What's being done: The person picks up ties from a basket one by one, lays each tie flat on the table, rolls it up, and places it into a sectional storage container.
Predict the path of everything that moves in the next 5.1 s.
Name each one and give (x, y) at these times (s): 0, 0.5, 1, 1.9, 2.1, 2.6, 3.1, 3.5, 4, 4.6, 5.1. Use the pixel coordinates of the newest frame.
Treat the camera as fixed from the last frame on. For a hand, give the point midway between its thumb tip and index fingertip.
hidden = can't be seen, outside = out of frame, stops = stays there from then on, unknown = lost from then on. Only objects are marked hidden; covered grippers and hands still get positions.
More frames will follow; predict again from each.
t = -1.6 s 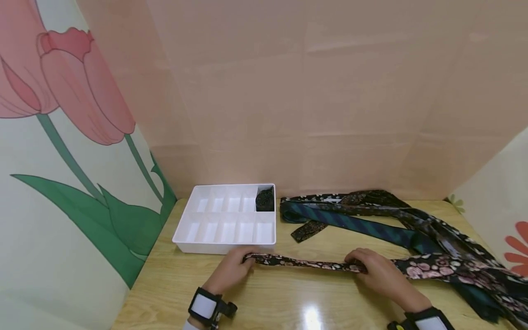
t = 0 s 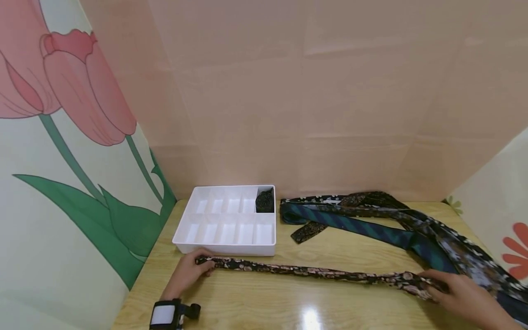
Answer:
black tie with pink floral pattern: (334, 274) (332, 276) (330, 286) (328, 284) (328, 284) (316, 283) (345, 283) (346, 283) (348, 284) stops
left hand: (228, 259) (221, 257) (213, 255) (203, 263) (201, 264) (205, 264) (213, 262) (214, 264) (227, 263) (228, 264) (240, 264)
right hand: (431, 287) (434, 293) (433, 294) (432, 288) (420, 282) (337, 286) (311, 285) (310, 285) (310, 285) (282, 283) (271, 288)

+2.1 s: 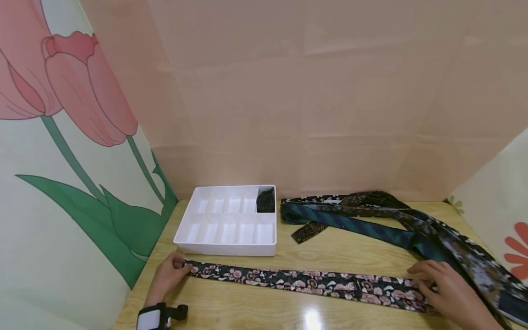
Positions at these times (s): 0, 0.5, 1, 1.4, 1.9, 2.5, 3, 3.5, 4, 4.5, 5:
black tie with pink floral pattern: (328, 283) (317, 283) (345, 283) (346, 282) (349, 283) (348, 285) (350, 286) (352, 286) (355, 287) (358, 287) (360, 288)
left hand: (202, 264) (205, 263) (214, 262) (214, 263) (228, 263) (229, 264) (241, 264) (244, 266) (254, 268) (261, 271) (262, 279)
right hand: (420, 282) (338, 285) (311, 285) (310, 285) (311, 285) (282, 283) (272, 287) (271, 288) (271, 288) (271, 288) (269, 283)

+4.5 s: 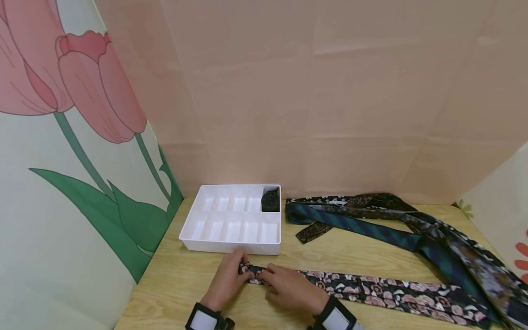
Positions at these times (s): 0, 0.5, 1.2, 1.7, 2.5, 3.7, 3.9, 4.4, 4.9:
black tie with pink floral pattern: (363, 289) (365, 289) (367, 289) (369, 290) (366, 291) (353, 292) (350, 293) stops
left hand: (266, 270) (266, 278) (262, 277) (270, 281) (274, 285) (282, 287) stops

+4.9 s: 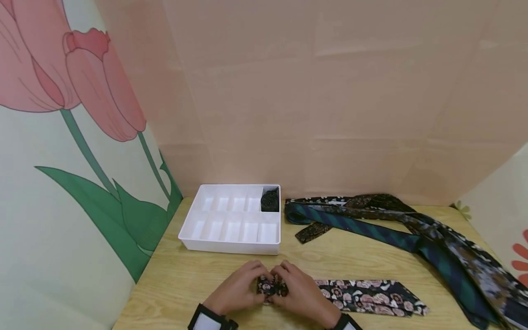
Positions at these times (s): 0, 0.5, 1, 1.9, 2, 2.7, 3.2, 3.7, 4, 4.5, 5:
black tie with pink floral pattern: (345, 294) (343, 295) (342, 297) (346, 299) (344, 299) (344, 301) (291, 300) (290, 302) (292, 303) stops
left hand: (283, 289) (287, 291) (291, 293) (299, 297) (299, 298) (301, 300) (303, 302) (306, 303) (307, 302) stops
right hand: (283, 289) (284, 290) (288, 293) (296, 298) (295, 298) (297, 302) (300, 302) (301, 303) (304, 303) stops

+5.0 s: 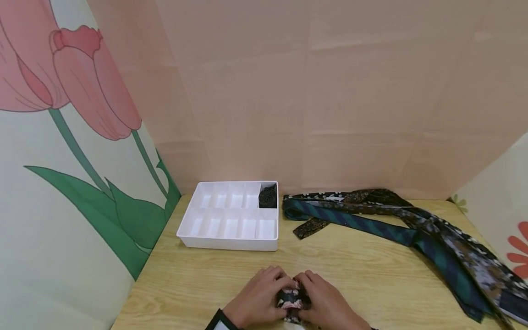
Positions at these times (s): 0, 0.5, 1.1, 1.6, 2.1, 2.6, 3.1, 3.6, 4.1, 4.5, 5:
black tie with pink floral pattern: (292, 299) (294, 299) (294, 303) (299, 303) (295, 294) (289, 275) (290, 276) (284, 270) (261, 224) (250, 193) (248, 186)
left hand: (307, 299) (308, 302) (311, 301) (312, 290) (312, 286) (307, 272) (308, 277) (302, 272) (280, 226) (266, 197) (264, 188)
right hand: (305, 298) (305, 297) (308, 300) (314, 304) (310, 293) (311, 273) (306, 277) (311, 268) (305, 242) (291, 231) (289, 232)

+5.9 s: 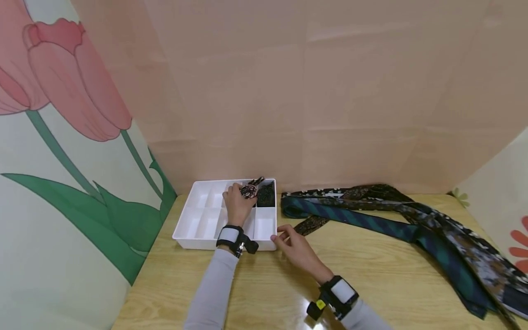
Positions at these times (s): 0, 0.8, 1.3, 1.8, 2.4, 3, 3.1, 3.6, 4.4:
green and navy striped tie: (364, 221) (364, 221) (364, 221) (364, 221) (364, 221) (364, 221) (378, 225) (359, 227) (352, 234)
left hand: (263, 193) (264, 192) (266, 194) (272, 193) (273, 196) (291, 227) (293, 235) (299, 259) (301, 262)
right hand: (287, 234) (288, 235) (288, 235) (288, 234) (301, 236) (355, 220) (362, 220) (368, 224) (356, 228)

